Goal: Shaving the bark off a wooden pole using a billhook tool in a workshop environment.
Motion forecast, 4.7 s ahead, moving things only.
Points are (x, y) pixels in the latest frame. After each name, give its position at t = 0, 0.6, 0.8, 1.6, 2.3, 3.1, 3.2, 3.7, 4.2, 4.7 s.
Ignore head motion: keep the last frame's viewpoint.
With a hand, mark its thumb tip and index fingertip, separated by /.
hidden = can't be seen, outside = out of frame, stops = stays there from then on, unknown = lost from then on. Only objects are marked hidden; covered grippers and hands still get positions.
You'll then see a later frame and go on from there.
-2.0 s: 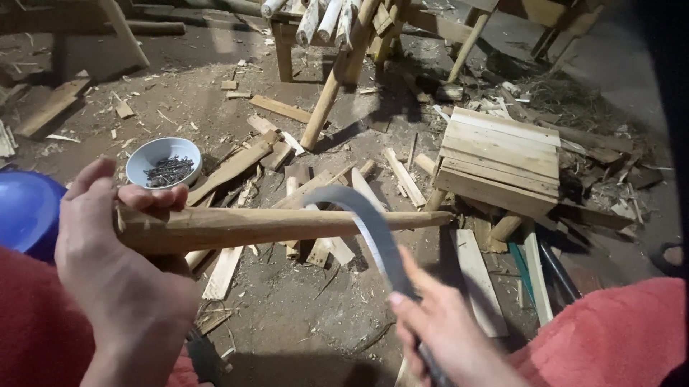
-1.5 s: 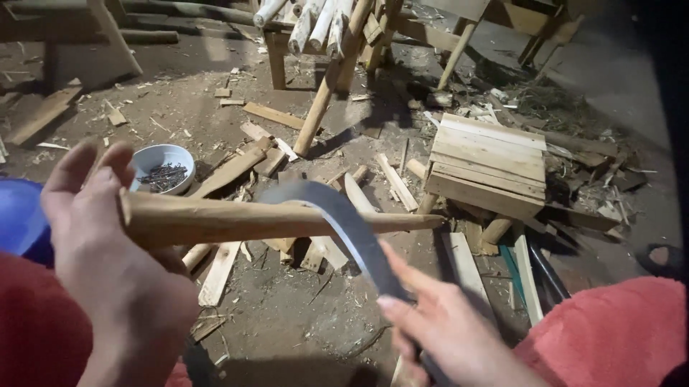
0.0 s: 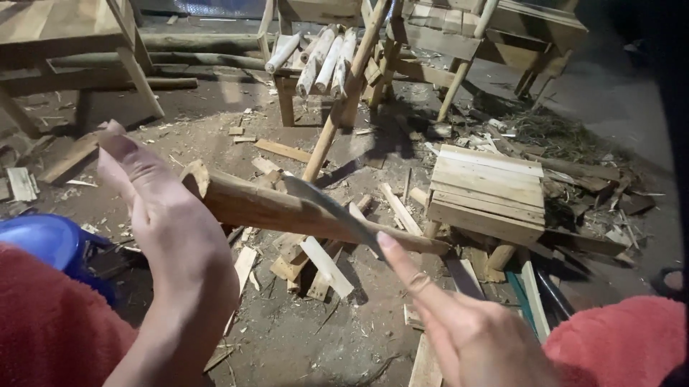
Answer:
tapered wooden pole: (301, 217) (293, 213) (294, 211) (311, 211) (300, 209) (290, 207) (282, 208) (303, 196) (299, 198) (289, 193)
curved billhook with dark handle: (377, 247) (359, 243) (348, 240) (402, 262) (404, 260) (404, 246) (379, 248) (384, 256) (377, 253) (334, 229)
left hand: (111, 149)/(98, 130) (101, 148)/(88, 119) (101, 140)/(78, 125) (136, 138)/(101, 64) (129, 147)/(106, 58) (118, 149)/(94, 69) (105, 144)/(82, 60) (156, 101)/(139, 68) (167, 122)/(216, 158) (183, 139)/(192, 160)
right hand: (420, 303)/(396, 237) (419, 304)/(389, 238) (413, 305)/(385, 246) (452, 330)/(432, 248) (444, 324)/(436, 257) (452, 311)/(427, 242) (433, 308)/(415, 260) (402, 320)/(401, 286) (395, 305)/(395, 280) (348, 270)/(358, 257)

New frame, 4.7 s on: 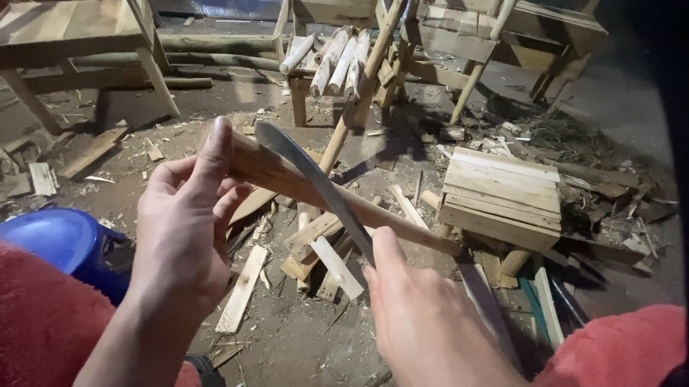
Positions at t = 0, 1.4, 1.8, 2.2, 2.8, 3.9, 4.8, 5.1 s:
tapered wooden pole: (312, 192) (320, 192) (319, 193) (330, 198) (322, 192) (343, 198) (355, 188) (358, 190)
curved billhook with dark handle: (355, 229) (369, 197) (356, 201) (394, 197) (355, 196) (423, 210) (436, 254) (449, 258)
left hand: (212, 137)/(218, 157) (265, 159)/(282, 159) (285, 172)/(297, 168) (277, 170)/(292, 168) (283, 171)/(294, 168) (279, 172)/(287, 158) (290, 157)/(282, 154) (283, 165)/(283, 149)
right hand: (368, 271)/(378, 258) (389, 154)/(319, 165) (363, 185)/(329, 204) (403, 184)/(379, 192) (374, 193)/(342, 202) (420, 230)/(391, 207) (454, 306)/(452, 284) (460, 297)/(454, 276)

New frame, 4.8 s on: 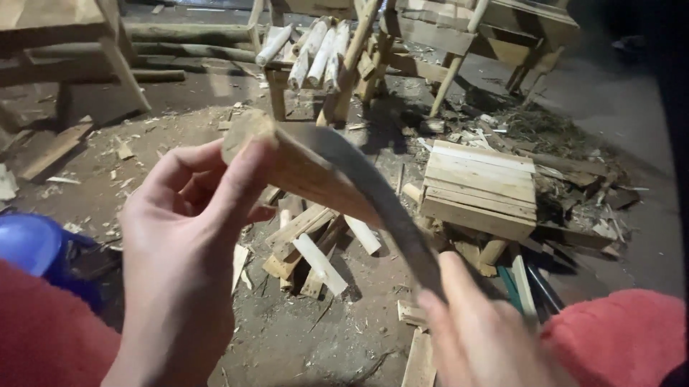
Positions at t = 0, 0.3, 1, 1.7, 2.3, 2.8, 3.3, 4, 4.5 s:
tapered wooden pole: (328, 186) (332, 189) (316, 194) (289, 202) (295, 208) (288, 213) (289, 217) (292, 219) (286, 217)
curved billhook with dark handle: (415, 249) (427, 253) (414, 254) (368, 258) (389, 258) (376, 236) (338, 236) (366, 227) (313, 234)
left hand: (258, 156)/(251, 153) (250, 164)/(252, 148) (222, 171)/(224, 155) (175, 194)/(185, 165) (183, 204)/(197, 165) (176, 209)/(193, 178) (175, 217)/(188, 182) (181, 220)/(194, 184) (180, 222)/(197, 178)
right hand: (432, 300)/(430, 278) (438, 291)/(432, 270) (425, 292)/(427, 284) (389, 302)/(393, 271) (383, 301)/(379, 273) (390, 197)/(352, 230) (342, 225)/(320, 222) (361, 229)/(354, 203) (323, 239)/(291, 222)

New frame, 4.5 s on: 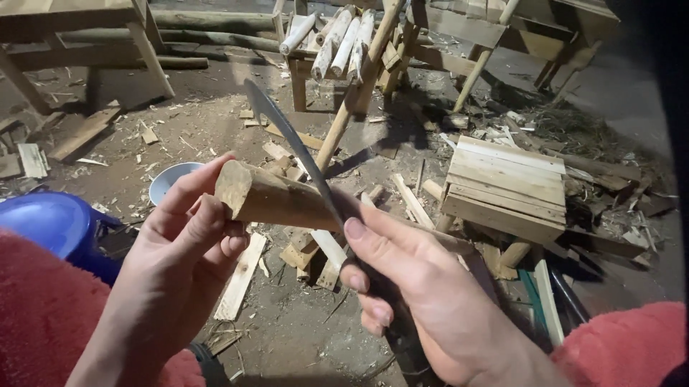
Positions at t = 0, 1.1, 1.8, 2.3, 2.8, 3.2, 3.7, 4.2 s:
tapered wooden pole: (315, 207) (302, 205) (298, 205) (323, 202) (322, 200) (312, 194) (305, 194) (313, 201)
curved billhook with dark handle: (344, 226) (325, 214) (320, 214) (370, 232) (347, 243) (364, 238) (343, 242) (396, 248)
left hand: (212, 208)/(227, 164) (214, 207)/(233, 161) (214, 201)/(241, 161) (199, 187)/(224, 154) (184, 174)/(197, 167) (181, 174)/(197, 166) (174, 181)/(193, 172) (182, 183)/(196, 178)
right hand: (356, 231)/(320, 212) (348, 224)/(301, 192) (338, 233)/(293, 201) (363, 257)/(346, 241) (360, 276)/(349, 261) (377, 281)/(373, 247) (368, 287)/(369, 246) (401, 280)/(409, 270)

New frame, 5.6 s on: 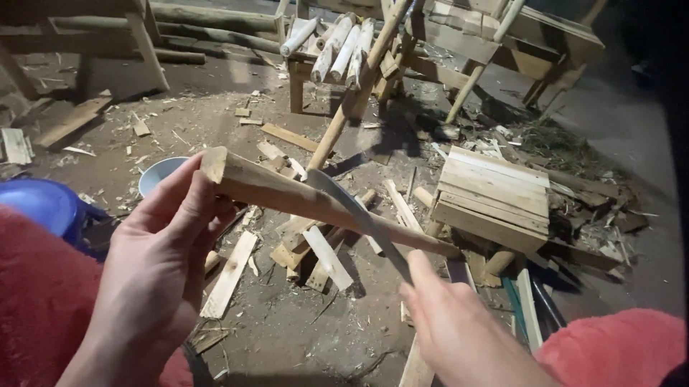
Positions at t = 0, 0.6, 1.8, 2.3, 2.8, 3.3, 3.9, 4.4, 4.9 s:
tapered wooden pole: (314, 205) (313, 199) (311, 209) (312, 212) (308, 210) (311, 223) (317, 226) (318, 237) (312, 236)
curved billhook with dark handle: (394, 256) (398, 255) (369, 255) (372, 254) (366, 252) (409, 272) (410, 281) (418, 287) (437, 286)
left hand: (199, 184)/(211, 156) (201, 177)/(212, 150) (197, 179)/(203, 181) (200, 181)/(210, 173) (194, 175)/(201, 176) (202, 185)/(207, 199) (206, 190)/(197, 220) (197, 198)/(192, 227) (179, 195)/(218, 215)
right hand: (406, 294)/(406, 286) (410, 295)/(412, 279) (392, 297)/(394, 286) (391, 297)/(396, 283) (389, 293)/(389, 285) (403, 282)/(402, 292) (406, 289)/(395, 292) (416, 298)/(423, 258) (439, 296)/(434, 266)

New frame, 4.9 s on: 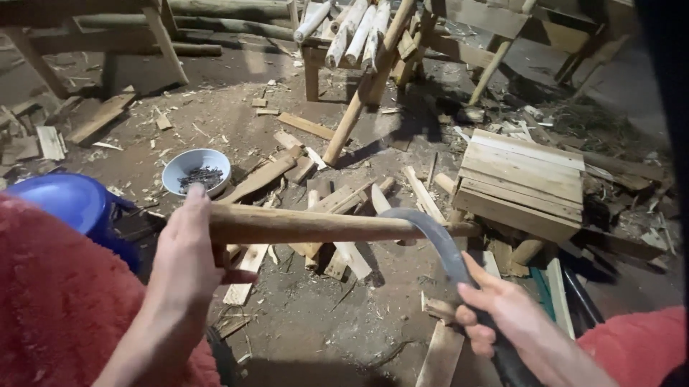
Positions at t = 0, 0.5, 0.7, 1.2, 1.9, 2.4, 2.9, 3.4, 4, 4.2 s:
tapered wooden pole: (325, 227) (328, 227) (329, 226) (333, 224) (336, 221) (344, 224) (340, 222) (346, 221) (341, 228) (341, 227)
curved billhook with dark handle: (460, 277) (435, 281) (446, 279) (461, 277) (417, 279) (422, 283) (404, 284) (348, 271) (374, 255) (365, 265)
left hand: (188, 188)/(229, 207) (188, 189)/(232, 202) (193, 189)/(235, 204) (197, 181)/(236, 206) (196, 179)/(230, 204) (205, 179)/(240, 214) (199, 187)/(206, 207) (195, 195)/(195, 204) (201, 201)/(202, 212) (199, 197)/(204, 206)
right hand: (462, 287)/(456, 256) (441, 294)/(437, 247) (447, 292)/(440, 251) (456, 288)/(448, 243) (424, 296)/(413, 242) (428, 308)/(415, 249) (404, 314)/(393, 241) (382, 319)/(356, 231) (441, 317)/(398, 255) (437, 315)/(407, 282)

